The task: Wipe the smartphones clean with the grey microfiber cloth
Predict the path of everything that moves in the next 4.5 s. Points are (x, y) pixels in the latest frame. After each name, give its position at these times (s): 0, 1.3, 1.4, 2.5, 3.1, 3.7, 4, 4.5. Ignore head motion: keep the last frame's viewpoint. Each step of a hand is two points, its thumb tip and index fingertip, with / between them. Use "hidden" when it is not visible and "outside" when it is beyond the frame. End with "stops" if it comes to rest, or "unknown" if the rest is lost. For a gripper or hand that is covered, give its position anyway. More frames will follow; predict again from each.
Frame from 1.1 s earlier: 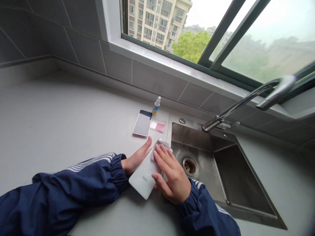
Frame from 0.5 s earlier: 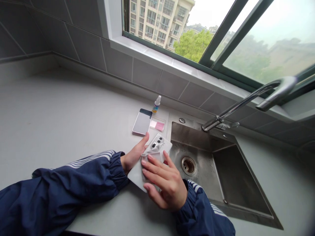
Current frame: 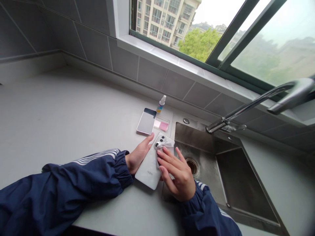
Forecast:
white-backed smartphone: (154, 162) (153, 159) (152, 157) (153, 161) (154, 172) (153, 170) (154, 173) (153, 167)
grey microfiber cloth: (165, 152) (152, 160) (148, 163) (165, 153) (170, 153) (158, 153) (167, 147) (160, 153)
left hand: (154, 135)/(169, 147) (149, 132)/(171, 149) (148, 132)/(170, 150) (154, 136)/(172, 148) (159, 141)/(181, 162) (154, 137)/(175, 152) (155, 140)/(175, 153) (152, 136)/(175, 150)
right hand: (163, 169)/(156, 160) (146, 192)/(142, 168) (143, 200)/(138, 176) (164, 176)/(159, 159) (168, 163)/(168, 144) (154, 181)/(148, 164) (164, 165)/(159, 150) (158, 176)/(151, 161)

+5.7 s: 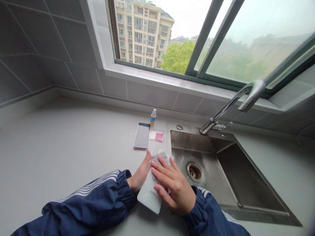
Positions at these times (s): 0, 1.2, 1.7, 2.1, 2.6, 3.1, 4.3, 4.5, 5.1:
white-backed smartphone: (155, 182) (152, 171) (151, 171) (153, 174) (154, 171) (149, 163) (151, 170) (151, 170) (152, 177)
grey microfiber cloth: (159, 159) (150, 174) (153, 161) (160, 144) (167, 148) (172, 149) (159, 153) stops
left hand: (152, 152)/(172, 160) (142, 147)/(167, 164) (152, 152)/(162, 156) (153, 152)/(167, 155) (151, 150)/(169, 165) (148, 146)/(161, 153) (146, 146)/(163, 150) (147, 147)/(163, 150) (148, 148)/(164, 152)
right hand: (158, 186)/(151, 170) (138, 214)/(138, 186) (143, 193)/(143, 166) (158, 162)/(154, 148) (170, 152)/(167, 146) (178, 147)/(175, 144) (159, 163)/(154, 150) (159, 162)/(156, 148) (150, 173)/(152, 151)

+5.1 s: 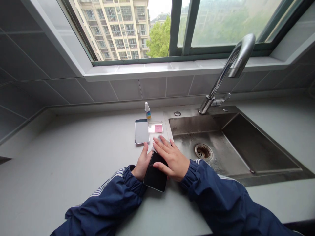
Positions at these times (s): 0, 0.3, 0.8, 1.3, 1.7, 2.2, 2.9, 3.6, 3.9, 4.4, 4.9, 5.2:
white-backed smartphone: (158, 167) (159, 165) (158, 163) (158, 166) (156, 161) (156, 158) (160, 165) (154, 156) (155, 158) (156, 160) (155, 160) (154, 158)
grey microfiber cloth: (158, 144) (155, 150) (155, 150) (162, 141) (163, 142) (163, 140) (163, 139) (154, 152) (157, 147) (161, 141) (153, 150) (151, 159)
left hand: (148, 142)/(165, 142) (146, 142)/(167, 144) (145, 140)/(166, 143) (148, 141)/(165, 140) (146, 141)/(163, 141) (147, 141)/(163, 138) (153, 144)/(162, 138) (143, 140)/(163, 140) (143, 140)/(160, 137) (143, 140)/(161, 136) (141, 141)/(164, 141) (139, 140)/(165, 144)
right hand: (154, 165)/(152, 144) (149, 179)/(146, 152) (150, 173)/(146, 152) (158, 156)/(156, 140) (161, 151)/(158, 140) (160, 153)/(160, 136) (156, 158)/(156, 137) (153, 173)/(147, 157) (154, 167)/(150, 150) (161, 154)/(157, 139) (154, 170)/(146, 154) (151, 182)/(142, 165)

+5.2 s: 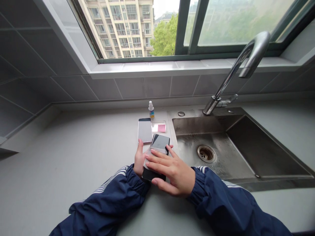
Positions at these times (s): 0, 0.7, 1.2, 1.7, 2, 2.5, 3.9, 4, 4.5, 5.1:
grey microfiber cloth: (155, 159) (153, 168) (163, 143) (163, 145) (162, 161) (165, 157) (165, 154) (161, 159) (158, 162) (161, 159)
left hand: (143, 139)/(169, 144) (143, 139)/(167, 143) (148, 140)/(167, 139) (151, 140)/(166, 140) (149, 138)/(165, 137) (148, 138)/(167, 138) (146, 138)/(164, 136) (144, 138)/(163, 135) (138, 138)/(160, 137) (138, 138)/(158, 136)
right hand: (154, 182)/(145, 165) (154, 186)/(145, 176) (164, 153)/(158, 143) (164, 153)/(158, 147) (163, 164)/(158, 168) (165, 160)/(160, 166) (165, 160)/(161, 164) (164, 166)/(160, 168) (160, 178)/(162, 173) (160, 178)/(164, 171)

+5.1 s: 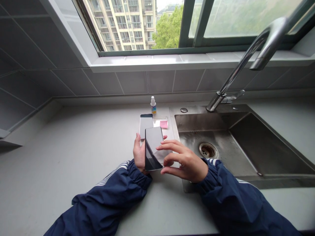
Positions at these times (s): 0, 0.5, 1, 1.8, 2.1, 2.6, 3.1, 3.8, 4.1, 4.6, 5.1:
white-backed smartphone: (154, 149) (155, 150) (155, 149) (151, 147) (152, 147) (154, 147) (160, 149) (164, 156) (165, 159) (163, 156) (161, 153)
grey microfiber cloth: (163, 155) (169, 148) (177, 148) (163, 164) (163, 164) (162, 156) (167, 149) (171, 143) (175, 138) (165, 141) (159, 146)
left hand: (140, 134)/(160, 132) (139, 134)/(160, 131) (139, 134)/(160, 130) (136, 134)/(155, 131) (138, 134)/(158, 132) (142, 133)/(161, 133) (150, 136)/(170, 139) (156, 139)/(183, 155) (159, 140)/(184, 162) (155, 137)/(181, 148) (152, 137)/(172, 137)
right hand: (162, 174)/(166, 167) (174, 142)/(175, 145) (179, 135)/(179, 141) (160, 163)/(167, 155) (160, 163)/(168, 155) (161, 152)/(170, 152) (165, 147)/(174, 150) (171, 139)/(178, 145) (175, 136)/(181, 142) (167, 151)/(162, 139) (158, 165)/(155, 143)

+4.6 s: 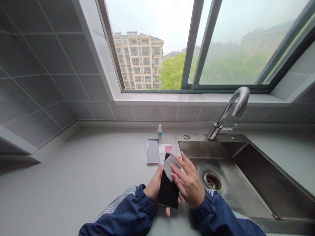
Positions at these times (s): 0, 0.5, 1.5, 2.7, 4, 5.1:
white-backed smartphone: (170, 182) (168, 179) (164, 173) (168, 149) stops
grey microfiber cloth: (171, 167) (165, 172) (161, 188) (169, 156) (166, 159) (172, 162)
pink-edged smartphone: (153, 151) (153, 151) (153, 151) (153, 151) (153, 152) (149, 161)
left hand: (162, 163)/(185, 176) (159, 162)/(177, 164) (153, 159)/(174, 167) (162, 161)/(169, 163) (156, 154)/(144, 141) (149, 162)/(157, 156)
right hand: (173, 177)/(169, 165) (165, 192)/(162, 169) (165, 200)/(157, 187) (177, 162)/(166, 153) (172, 167)/(164, 161) (175, 163)/(171, 157)

